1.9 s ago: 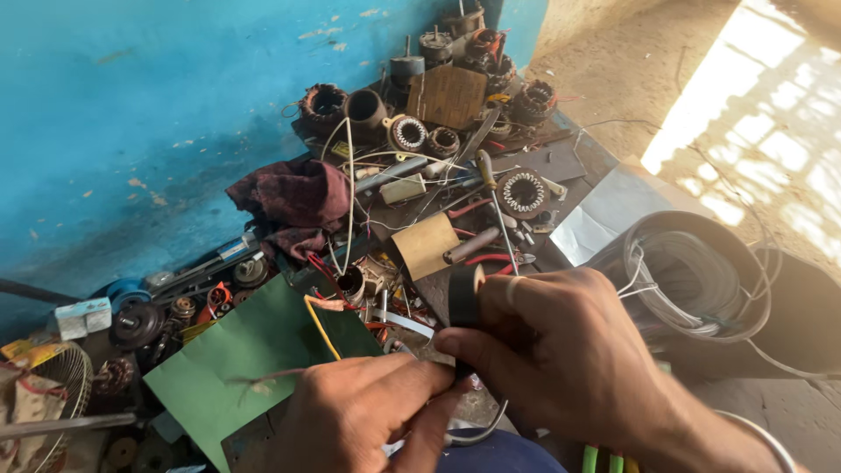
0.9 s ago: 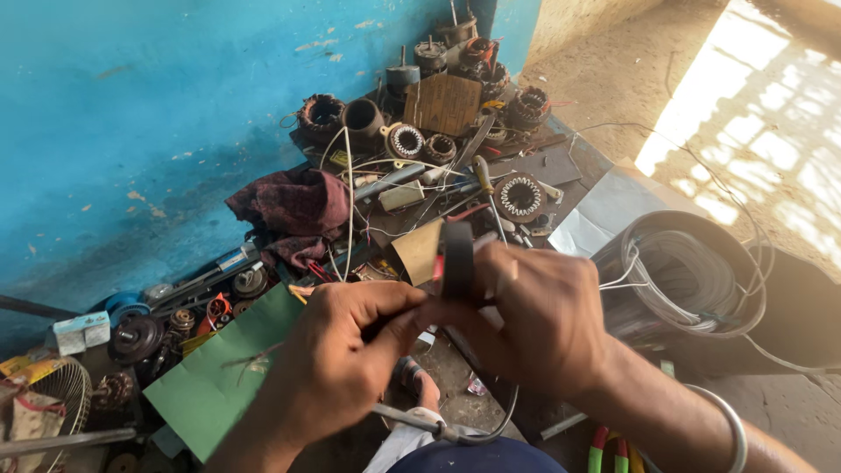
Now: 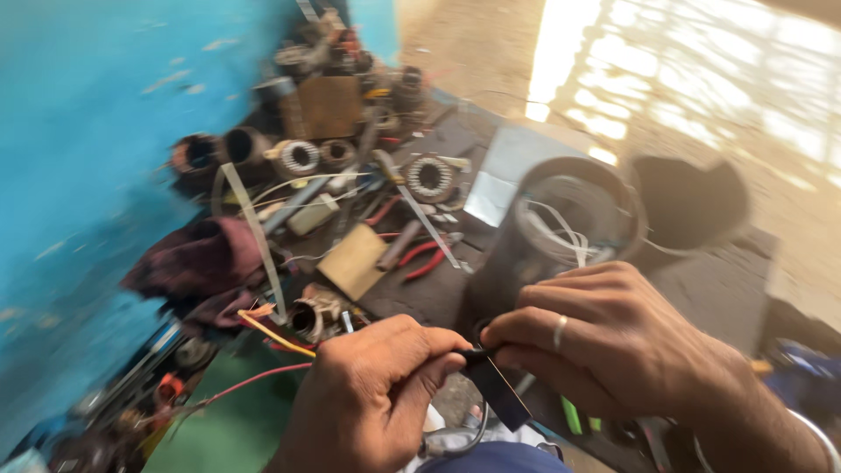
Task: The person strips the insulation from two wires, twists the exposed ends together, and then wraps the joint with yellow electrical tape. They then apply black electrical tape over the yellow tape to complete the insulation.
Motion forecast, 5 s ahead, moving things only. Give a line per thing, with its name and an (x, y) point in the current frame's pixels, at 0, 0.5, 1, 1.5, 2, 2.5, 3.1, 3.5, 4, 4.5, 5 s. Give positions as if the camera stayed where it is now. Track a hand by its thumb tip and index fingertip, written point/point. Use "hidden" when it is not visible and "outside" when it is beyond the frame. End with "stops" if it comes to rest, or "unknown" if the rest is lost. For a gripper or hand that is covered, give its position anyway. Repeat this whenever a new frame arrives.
black electrical tape roll: (499, 390) (512, 403) (524, 335) (588, 248) (628, 318) (617, 190) (562, 214) (566, 178) (510, 216) (560, 166) (493, 235)
grey cable spliced to thin wires: (473, 351) (520, 352) (482, 319) (569, 299) (607, 270) (581, 248) (525, 196) (529, 223) (516, 202) (519, 214) (502, 201)
left hand: (451, 360)/(460, 346) (502, 350)/(507, 342) (466, 322)/(490, 338) (560, 313)/(551, 297) (585, 276)/(598, 279) (561, 266)/(564, 255) (504, 212)/(513, 239) (511, 237)/(518, 217) (485, 203)/(495, 216) (496, 231)/(506, 213) (484, 200)/(493, 193)
right hand: (502, 358)/(498, 335) (537, 374)/(550, 376) (453, 340)/(507, 312) (569, 265)/(593, 308) (647, 268)/(635, 258) (585, 220)/(605, 232) (558, 225)/(579, 188) (539, 202)/(558, 227) (543, 210)/(559, 185) (529, 191)/(555, 202) (526, 215)/(530, 207)

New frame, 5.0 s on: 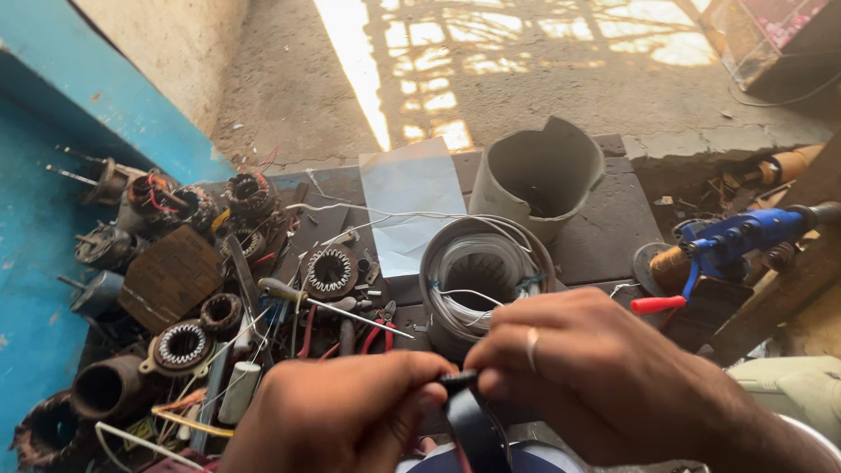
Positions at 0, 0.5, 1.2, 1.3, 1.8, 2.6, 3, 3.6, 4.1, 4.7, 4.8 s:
black electrical tape roll: (476, 436) (475, 327) (460, 408) (472, 409) (450, 348) (482, 376) (482, 381) (481, 387) (468, 353) (454, 316) (445, 318)
grey cable spliced to thin wires: (457, 378) (456, 399) (439, 373) (447, 377) (468, 406) (455, 382) (467, 396) (451, 370) (471, 378) (443, 388) (444, 391)
left hand: (440, 391)/(441, 367) (453, 415)/(457, 408) (423, 384)/(438, 400) (434, 394)/(455, 412) (472, 431)/(444, 404) (446, 403)/(454, 401) (458, 418)/(430, 374) (443, 391)/(453, 394) (452, 400)/(438, 359) (432, 403)/(438, 389) (432, 408)/(431, 395)
right hand: (491, 386)/(489, 370) (446, 392)/(470, 361) (484, 389)/(502, 372) (470, 418)/(489, 389) (464, 368)/(500, 395) (455, 427)/(480, 384) (449, 353)/(490, 389) (453, 425)/(474, 376) (459, 340)/(490, 373) (436, 378)/(455, 351) (435, 367)/(456, 356)

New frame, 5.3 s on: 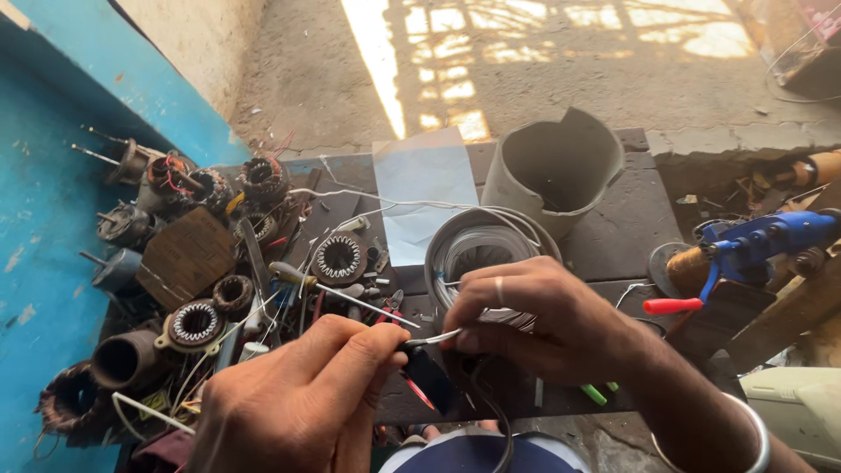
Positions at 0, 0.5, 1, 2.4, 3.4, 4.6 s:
black electrical tape roll: (426, 381) (415, 387) (416, 417) (431, 422) (415, 455) (412, 453)
grey cable spliced to thin wires: (410, 344) (389, 347) (401, 379) (406, 377) (390, 400) (391, 395)
left hand: (380, 365)/(389, 338) (376, 359)/(373, 336) (378, 403)/(387, 370) (389, 397)/(398, 375) (372, 415)/(380, 402) (363, 415)/(369, 405)
right hand: (459, 340)/(454, 335) (479, 287)/(479, 277) (456, 325)/(440, 309) (419, 435)/(433, 394) (419, 403)/(422, 381) (410, 399)/(418, 373)

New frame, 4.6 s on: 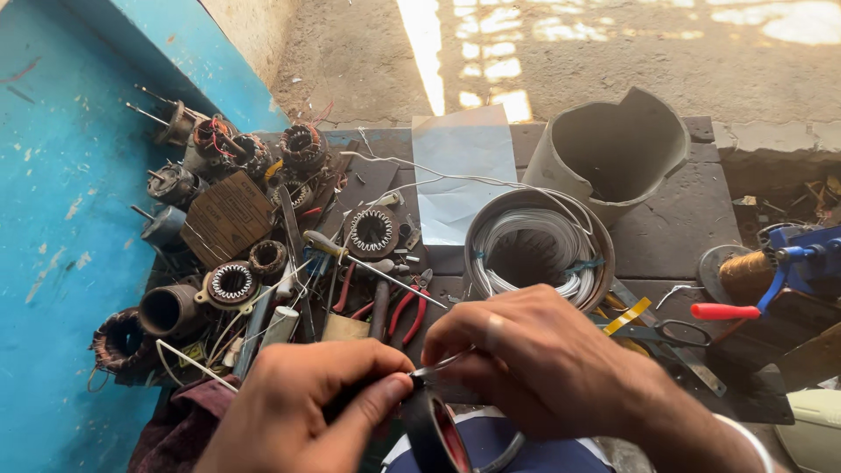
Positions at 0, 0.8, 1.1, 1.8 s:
black electrical tape roll: (438, 434) (448, 433) (453, 432) (432, 354)
grey cable spliced to thin wires: (420, 374) (423, 392) (418, 381) (435, 381)
left hand: (391, 391)/(397, 381) (423, 416)/(404, 375) (400, 396)/(404, 388) (424, 401)/(410, 370)
right hand: (442, 381)/(451, 354) (423, 361)/(465, 373) (440, 381)/(444, 351) (443, 351)/(455, 359)

